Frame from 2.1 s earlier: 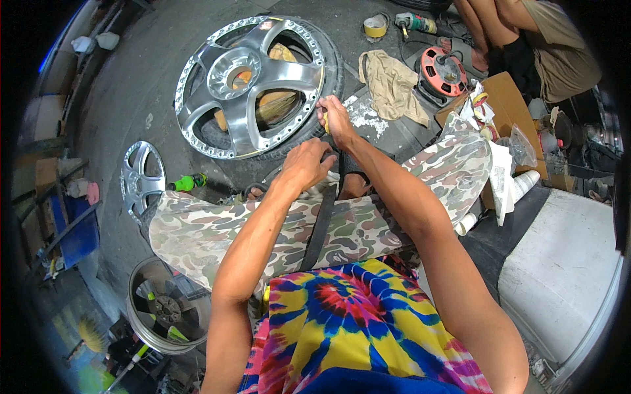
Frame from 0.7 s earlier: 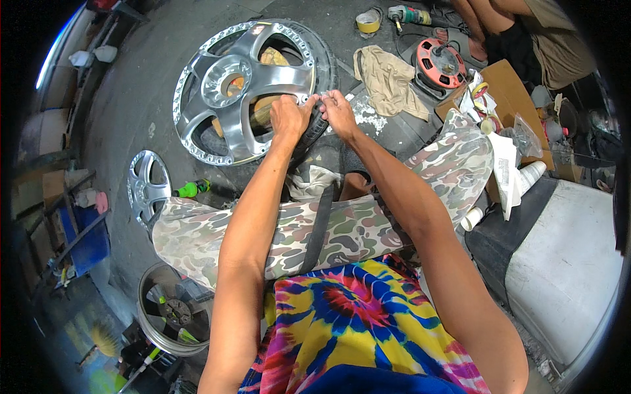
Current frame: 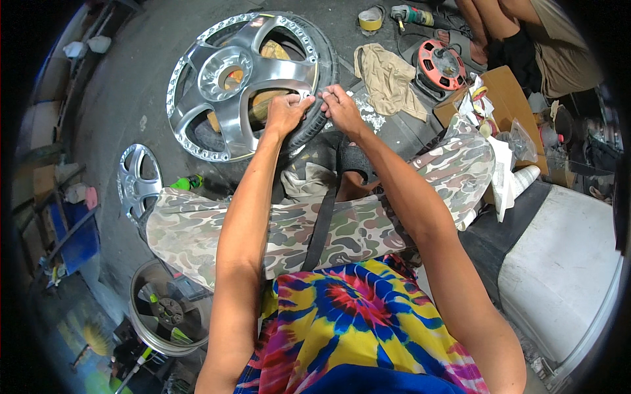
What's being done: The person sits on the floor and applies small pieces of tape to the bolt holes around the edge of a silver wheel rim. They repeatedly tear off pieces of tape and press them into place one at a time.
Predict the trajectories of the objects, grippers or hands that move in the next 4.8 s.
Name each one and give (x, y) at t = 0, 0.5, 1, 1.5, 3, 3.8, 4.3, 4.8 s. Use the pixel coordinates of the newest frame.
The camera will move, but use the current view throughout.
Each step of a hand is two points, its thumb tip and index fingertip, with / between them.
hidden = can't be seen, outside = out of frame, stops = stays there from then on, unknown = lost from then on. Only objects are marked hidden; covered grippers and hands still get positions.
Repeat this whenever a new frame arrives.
long strip of yellowish masking tape: (321, 99) (320, 102) (317, 104) (309, 106) (315, 113) (304, 116) (324, 108) (318, 113)
left hand: (313, 98)/(306, 110) (315, 105)/(301, 111) (315, 105)/(301, 101) (314, 118)/(299, 100) (305, 118)/(298, 105) (299, 127)/(289, 110) (311, 109)/(294, 110) (308, 108)/(293, 104)
right hand: (324, 93)/(320, 95) (318, 91)/(320, 99) (316, 95)/(317, 100) (308, 101)/(318, 104) (321, 105)/(321, 114) (304, 114)/(306, 112) (324, 107)/(326, 108) (319, 111)/(323, 111)

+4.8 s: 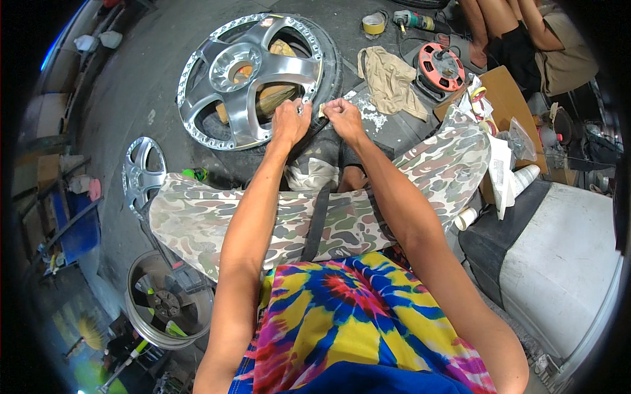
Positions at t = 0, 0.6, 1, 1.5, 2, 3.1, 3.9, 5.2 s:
long strip of yellowish masking tape: (321, 110) (323, 110) (313, 108) (305, 113) (305, 117) (312, 123) (274, 104) (290, 125)
left hand: (312, 104)/(298, 101) (313, 104)/(303, 102) (305, 118)/(299, 104) (289, 124)/(285, 111) (291, 130)/(288, 116) (313, 128)/(308, 115) (276, 113)/(278, 104) (291, 129)/(288, 129)
right hand: (323, 108)/(326, 109) (324, 108)/(326, 108) (316, 110)/(321, 103) (310, 118)/(313, 104) (317, 117)/(323, 108) (315, 121)/(319, 125) (313, 107)/(311, 112) (314, 114)/(324, 116)

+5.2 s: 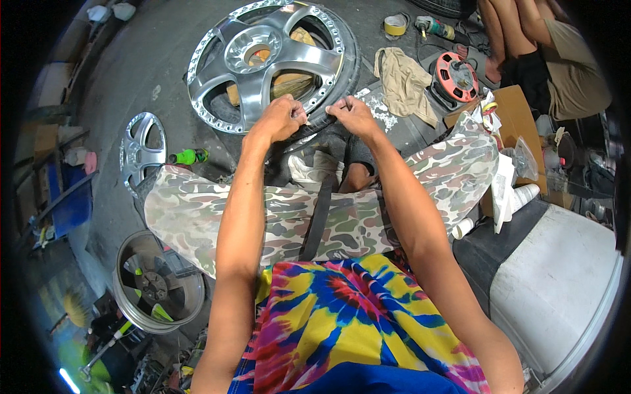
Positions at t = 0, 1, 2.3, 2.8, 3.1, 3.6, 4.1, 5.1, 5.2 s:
long strip of yellowish masking tape: (302, 115) (266, 89) (294, 109) (302, 114) (302, 116) (302, 115) (290, 122) (283, 110) (285, 111)
left hand: (302, 119)/(299, 119) (267, 79)/(259, 98) (293, 106)/(290, 106) (304, 120)/(297, 114) (304, 119)/(296, 114) (299, 113)/(294, 112) (286, 125)/(278, 125) (284, 108)/(280, 108) (286, 112)/(283, 111)
right hand: (327, 107)/(336, 110) (338, 87)/(339, 90) (334, 94)/(335, 95) (329, 99)/(331, 100) (327, 100)/(329, 101) (323, 104)/(325, 105) (341, 81)/(342, 81) (322, 105)/(326, 105) (321, 106)/(327, 105)

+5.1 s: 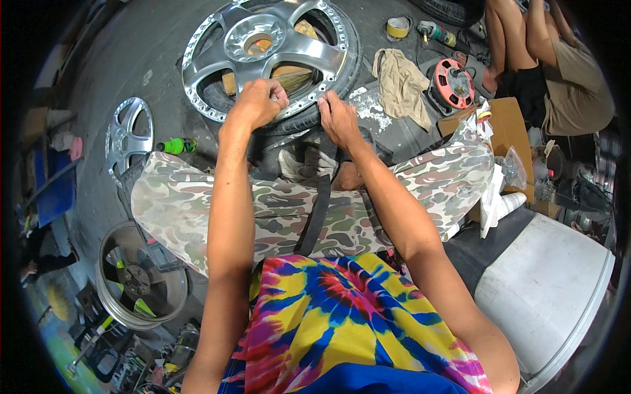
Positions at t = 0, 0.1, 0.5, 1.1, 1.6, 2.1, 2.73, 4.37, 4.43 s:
long strip of yellowish masking tape: (282, 102) (283, 104) (288, 115) (286, 112) (264, 120) (211, 119) (186, 81) hidden (160, 48)
left hand: (283, 101)/(278, 100) (284, 105)/(281, 104) (285, 112)/(276, 109) (278, 112)/(277, 110) (260, 122)/(261, 124) (212, 120)/(212, 121) (182, 99)/(184, 86) (54, 82)/(61, 68) (71, 68)/(79, 54)
right hand: (320, 100)/(324, 100) (320, 101)/(325, 101) (316, 102)/(324, 101) (310, 111)/(322, 104) (282, 144)/(287, 135) (278, 113)/(275, 110) (265, 116)/(256, 115) (162, 21)/(164, 26) outside/(176, 1)

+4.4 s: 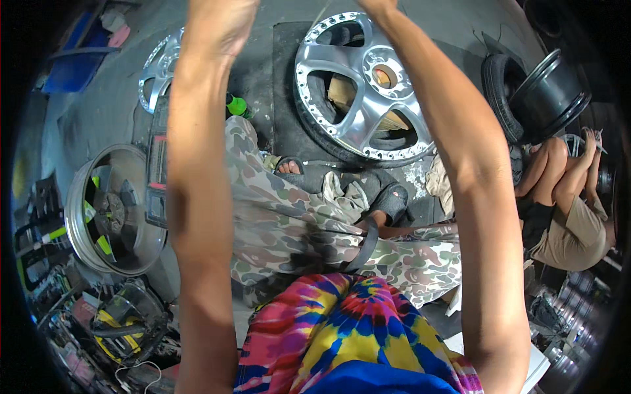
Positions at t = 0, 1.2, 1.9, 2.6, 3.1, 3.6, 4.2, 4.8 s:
long strip of yellowish masking tape: (321, 14) (542, 136) (475, 139) (290, 96) (253, 162) hidden hidden hidden
left hand: outside (445, 62)/(432, 24) (490, 45)/(485, 51) outside (239, 166)/(232, 145) (224, 190)/(224, 177) (225, 136)/(230, 132) (388, 136)/(391, 130)
right hand: outside (557, 40)/(546, 34) (525, 18)/(515, 13) (493, 79)/(481, 49) (469, 126)/(462, 129) (401, 161)/(404, 167) (396, 142)/(394, 150) (424, 151)/(413, 150)

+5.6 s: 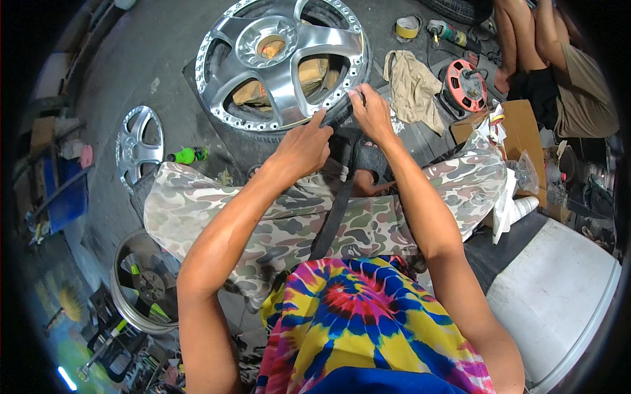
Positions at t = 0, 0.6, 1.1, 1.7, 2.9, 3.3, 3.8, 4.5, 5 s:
small scrap of yellowish masking tape: (323, 106) (323, 106) (323, 106) (307, 111) (283, 92) (230, 58) (208, 63) (230, 58) (185, 78)
left hand: (323, 146)/(325, 134) (320, 150)/(319, 138) (319, 152)/(315, 141) (322, 138)/(317, 132) (283, 87)/(277, 87) (236, 50)/(231, 51) (221, 51)/(210, 63) (237, 54)/(237, 50) (142, 65)/(151, 45)
right hand: (351, 92)/(356, 91) (349, 94)/(354, 94) (345, 95)/(352, 95) (357, 92)/(361, 98) (338, 103)/(340, 106) (336, 106)/(338, 111) (333, 109)/(333, 117) (319, 117)/(321, 122) (318, 117)/(314, 125)

